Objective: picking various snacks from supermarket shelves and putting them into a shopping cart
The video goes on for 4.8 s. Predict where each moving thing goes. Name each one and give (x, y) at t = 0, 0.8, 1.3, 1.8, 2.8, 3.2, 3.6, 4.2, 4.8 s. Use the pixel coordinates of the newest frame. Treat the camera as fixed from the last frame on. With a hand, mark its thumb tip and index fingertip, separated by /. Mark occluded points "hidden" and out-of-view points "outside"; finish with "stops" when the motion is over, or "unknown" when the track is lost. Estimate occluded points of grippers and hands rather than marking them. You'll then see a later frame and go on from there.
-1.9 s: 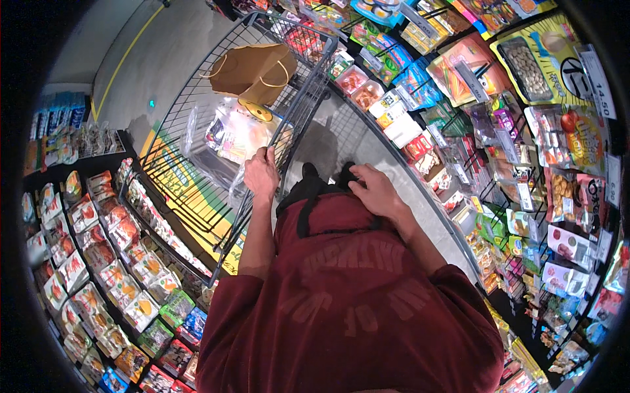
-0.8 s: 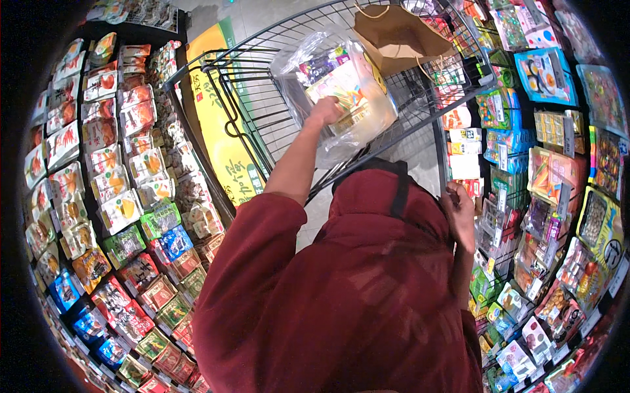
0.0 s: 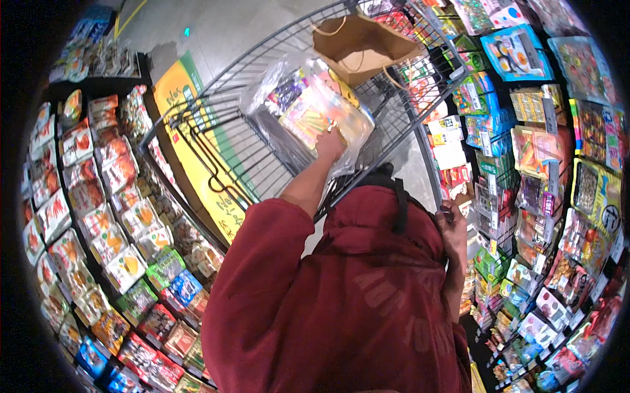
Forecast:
yellow multipack of small candy boxes: hidden hidden (324, 136) (288, 123) (453, 133) (482, 138) (491, 121) (497, 103) (497, 102)
left hand: (341, 144)/(333, 131) (338, 146)/(335, 134) (339, 143)/(333, 136) (288, 134)/(282, 128) (473, 153)/(475, 133) (504, 148)/(501, 142) (515, 116)/(513, 117) (515, 99)/(519, 93) (513, 94)/(517, 89)
right hand: (438, 214)/(443, 204) (431, 210)/(435, 199) (428, 208)/(432, 197) (417, 199)/(420, 186) (495, 160)/(500, 146) (518, 148)/(517, 143) (521, 126)/(520, 124) (520, 117)/(523, 112) (525, 107)/(526, 107)

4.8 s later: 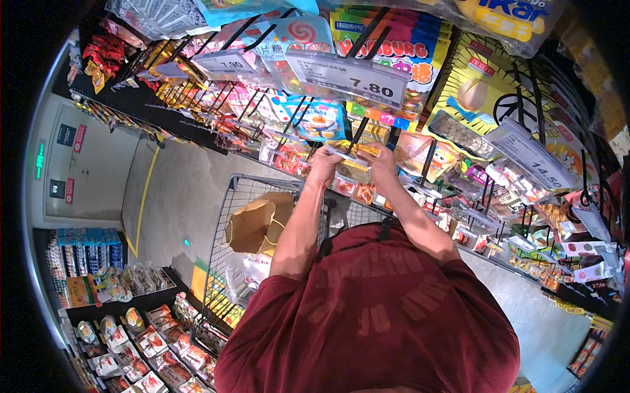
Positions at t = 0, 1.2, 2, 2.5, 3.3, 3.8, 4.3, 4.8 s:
yellow multipack of small candy boxes: (354, 164) (352, 158) (364, 146) stops
left hand: (344, 153)/(343, 144) (347, 143)/(348, 143) (355, 132)/(356, 133) (361, 125)/(356, 122) (271, 281)/(270, 280) (275, 294)/(268, 290) (277, 283)/(261, 278) (276, 282)/(266, 282)
right hand: (357, 152)/(360, 148) (357, 148)/(361, 152) (378, 140)/(382, 137) (369, 189)/(369, 189) (312, 247)/(309, 244) (314, 263)/(314, 260) (354, 271)/(354, 267) (348, 282)/(349, 279)

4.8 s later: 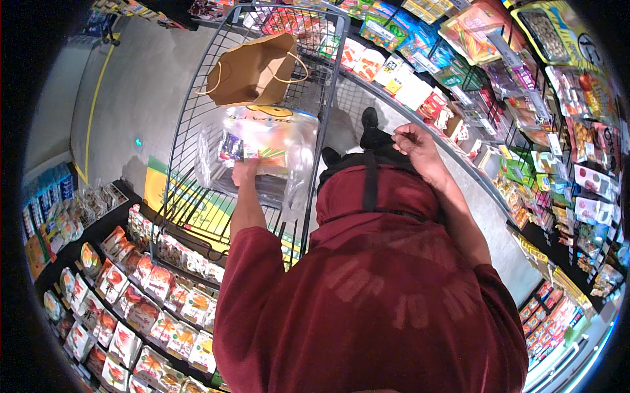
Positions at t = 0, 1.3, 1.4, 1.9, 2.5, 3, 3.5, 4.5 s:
orange cartoon candy bag: (263, 147) (237, 203) (236, 214) (407, 154) (490, 141) (448, 117) (448, 77) (478, 55)
left hand: (258, 159)/(242, 162) (242, 227)/(229, 228) (255, 238)/(239, 238) (398, 199)/(374, 174) (466, 181)/(461, 143) (423, 131)/(412, 118) (416, 82)/(411, 79) (441, 58)/(438, 54)
right hand: (396, 136)/(394, 133) (429, 137)/(424, 132) (430, 138)/(426, 135) (446, 150)/(442, 147) (478, 152)/(473, 147) (473, 147)/(468, 143) (491, 112)/(489, 99) (493, 81)/(494, 64)

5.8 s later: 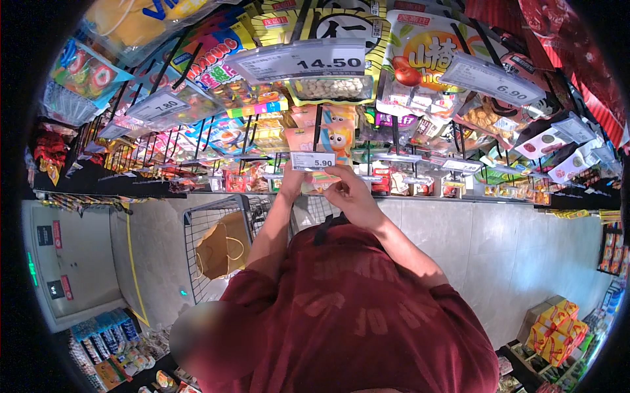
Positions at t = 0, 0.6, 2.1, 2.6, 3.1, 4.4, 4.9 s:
metal shopping cart: (224, 260) (224, 260) (257, 323) (261, 323) (269, 332) stops
orange cartoon candy bag: (320, 152) (325, 135) stops
clear snack bag with purple label: (249, 305) (249, 305) (249, 305) (249, 305) (249, 305) (281, 295) (279, 296)
left hand: (310, 163)/(314, 157) (311, 143)/(315, 143) (282, 314)/(271, 319) (293, 315)/(284, 311) (283, 307)/(280, 304) (281, 298)/(259, 299) (277, 294)/(261, 297)
right hand: (326, 193)/(324, 171) (331, 193)/(327, 171) (451, 160)/(454, 150) (522, 49)/(519, 42) (569, 88)/(565, 83) outside/(317, 383) (338, 377)/(316, 361)

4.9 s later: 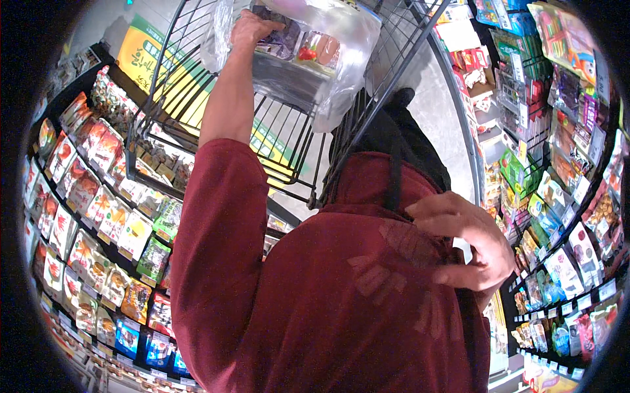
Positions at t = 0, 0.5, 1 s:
clear snack bag with purple label: (277, 32) (244, 72) (189, 136)
left hand: (281, 26)/(249, 17) (240, 80)/(204, 66) (198, 145)/(169, 87)
right hand: (433, 281)/(422, 229) (430, 220)/(426, 176) (419, 157)/(426, 132)

